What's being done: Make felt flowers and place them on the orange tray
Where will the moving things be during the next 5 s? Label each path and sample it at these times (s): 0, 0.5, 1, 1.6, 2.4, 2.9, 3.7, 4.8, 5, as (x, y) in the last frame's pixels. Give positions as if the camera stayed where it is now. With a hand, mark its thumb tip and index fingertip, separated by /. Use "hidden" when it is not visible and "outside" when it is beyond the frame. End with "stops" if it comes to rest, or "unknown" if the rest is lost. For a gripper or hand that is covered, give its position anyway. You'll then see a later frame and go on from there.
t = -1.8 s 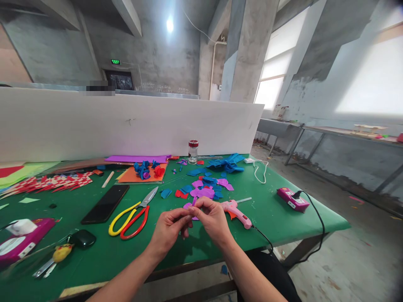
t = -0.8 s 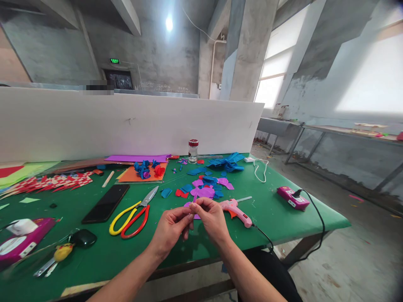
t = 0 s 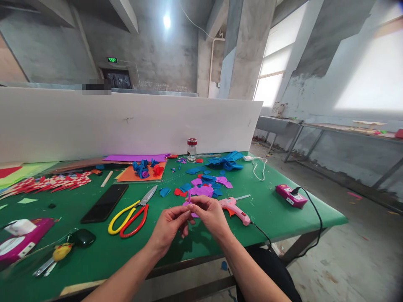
thin stem with rolled purple bud: (190, 203) (192, 204) (192, 202) (192, 202) (189, 201) (195, 198) (203, 196) (198, 196) (197, 198)
left hand: (193, 212)/(197, 215) (196, 212)/(196, 217) (194, 212)/(195, 217) (195, 213)/(196, 220) (194, 210)/(193, 215) (195, 212)/(199, 214) (190, 210)/(187, 214) (205, 263)/(207, 272) (197, 243)/(195, 243)
right hand: (188, 205)/(187, 202) (188, 203)/(189, 207) (192, 204)/(186, 208) (192, 204)/(191, 212) (194, 195)/(187, 206) (196, 197)/(193, 203) (203, 194)/(200, 199) (197, 199)/(197, 203) (196, 201)/(198, 204)

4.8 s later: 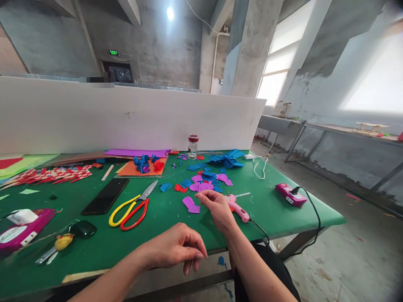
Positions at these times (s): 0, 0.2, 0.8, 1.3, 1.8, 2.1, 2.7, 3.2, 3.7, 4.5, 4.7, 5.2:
thin stem with rolled purple bud: (198, 191) (198, 193) (187, 200) (188, 201) (188, 199) (189, 200) (170, 199) (184, 201) (182, 203) stops
purple felt petal: (194, 209) (194, 209) (194, 209) (194, 209) (194, 209) (194, 209) (194, 209) (194, 209) (194, 208) (190, 227) stops
pink hot glue gun: (236, 207) (236, 207) (236, 207) (236, 207) (236, 207) (236, 207) (227, 202) (230, 204) (235, 194) (222, 213) stops
left hand: (204, 257)/(205, 265) (196, 237)/(195, 237) (192, 208)/(188, 215) (193, 210)/(189, 216) (192, 208)/(187, 215) (193, 210)/(188, 216) (176, 208)/(170, 207) (182, 203)/(184, 208) (190, 207)/(192, 210) (187, 224)/(194, 219) (188, 222)/(192, 222) (185, 221)/(190, 224)
right hand: (198, 194)/(197, 198) (196, 197)/(198, 200) (191, 194)/(186, 201) (186, 201)/(187, 204) (185, 203)/(184, 205) (185, 203)/(185, 209) (229, 198)/(233, 203) (236, 210)/(239, 212) (240, 200)/(240, 200) (226, 221)/(229, 223) (224, 224)/(227, 224) (224, 224)/(227, 223)

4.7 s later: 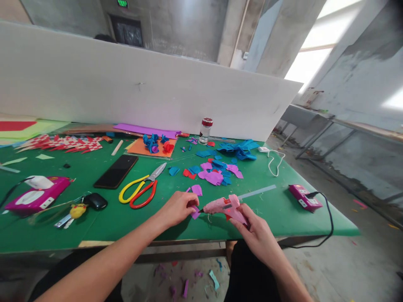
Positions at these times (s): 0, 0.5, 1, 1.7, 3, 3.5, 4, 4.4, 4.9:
pink hot glue gun: (227, 207) (226, 206) (225, 208) (222, 212) (230, 205) (222, 212) stops
right hand: (233, 219)/(235, 219) (233, 218)/(235, 218) (232, 220)/(233, 220) (229, 223)/(227, 211) (230, 217)/(226, 205) (226, 223)/(221, 221) stops

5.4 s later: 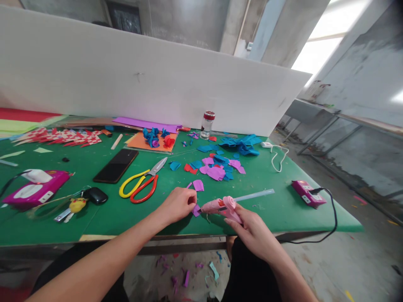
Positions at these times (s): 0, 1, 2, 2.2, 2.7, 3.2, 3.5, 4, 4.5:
thin stem with rolled purple bud: (190, 185) (189, 185) (190, 185) (190, 185) (190, 186) (189, 186) (190, 185) (178, 198) (183, 192)
purple felt petal: (196, 211) (196, 211) (196, 210) (197, 211) (197, 211) (197, 211) (197, 207) (189, 193) (198, 183)
pink hot glue gun: (224, 207) (228, 205) (224, 209) (227, 206) (228, 206) (235, 202) (242, 186) (230, 190) (243, 192)
left hand: (191, 205)/(194, 209) (192, 205)/(194, 209) (191, 205)/(195, 209) (192, 205)/(195, 209) (191, 205)/(194, 209) (192, 205)/(194, 209) (196, 201)/(196, 204) (186, 186)/(188, 190) (185, 181)/(188, 184)
right hand: (228, 218)/(224, 217) (233, 216)/(227, 208) (227, 219)/(222, 215) (230, 217)/(225, 207) (231, 217)/(225, 210) (237, 213)/(235, 196) (245, 193)/(245, 196) (228, 188)/(224, 189) (201, 186)/(198, 188)

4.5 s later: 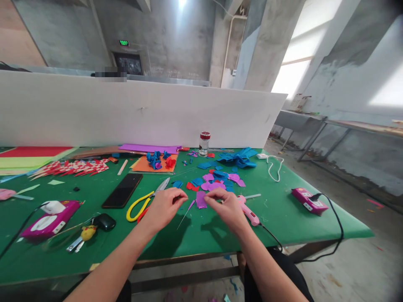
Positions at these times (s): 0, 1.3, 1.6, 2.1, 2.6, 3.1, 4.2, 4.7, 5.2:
thin stem with rolled purple bud: (188, 210) (194, 194) (195, 193) (199, 199) stops
purple felt petal: (201, 200) (211, 186) (206, 189) (203, 192) stops
left hand: (189, 199)/(192, 201) (200, 197)/(194, 200) (202, 198)/(196, 202) (205, 202)/(199, 206) stops
right hand: (204, 202)/(202, 204) (215, 188)/(213, 190) (210, 190)/(208, 193) (208, 192)/(204, 196) (209, 192)/(207, 197) (209, 192)/(208, 197) (207, 193)/(207, 199) (206, 193)/(205, 197) (199, 200)/(201, 191)

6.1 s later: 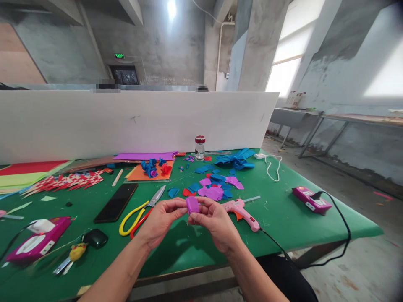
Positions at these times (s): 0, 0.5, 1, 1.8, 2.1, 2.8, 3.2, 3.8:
thin stem with rolled purple bud: (190, 213) (191, 210) (190, 207) (192, 205) (191, 205) (184, 203) stops
purple felt petal: (192, 205) (191, 206) (188, 202) (189, 200) (188, 200) (182, 197) stops
left hand: (189, 209)/(192, 208) (190, 210)/(189, 210) (190, 206)/(187, 205) (193, 207)/(191, 207) (193, 208)/(192, 207) (187, 204)/(184, 205) (185, 203)/(184, 202) (186, 203)/(187, 205)
right hand: (190, 215)/(190, 200) (191, 215)/(193, 203) (188, 212)/(193, 209) (192, 207)/(195, 212) (191, 206)/(193, 212) (188, 212)/(186, 217) stops

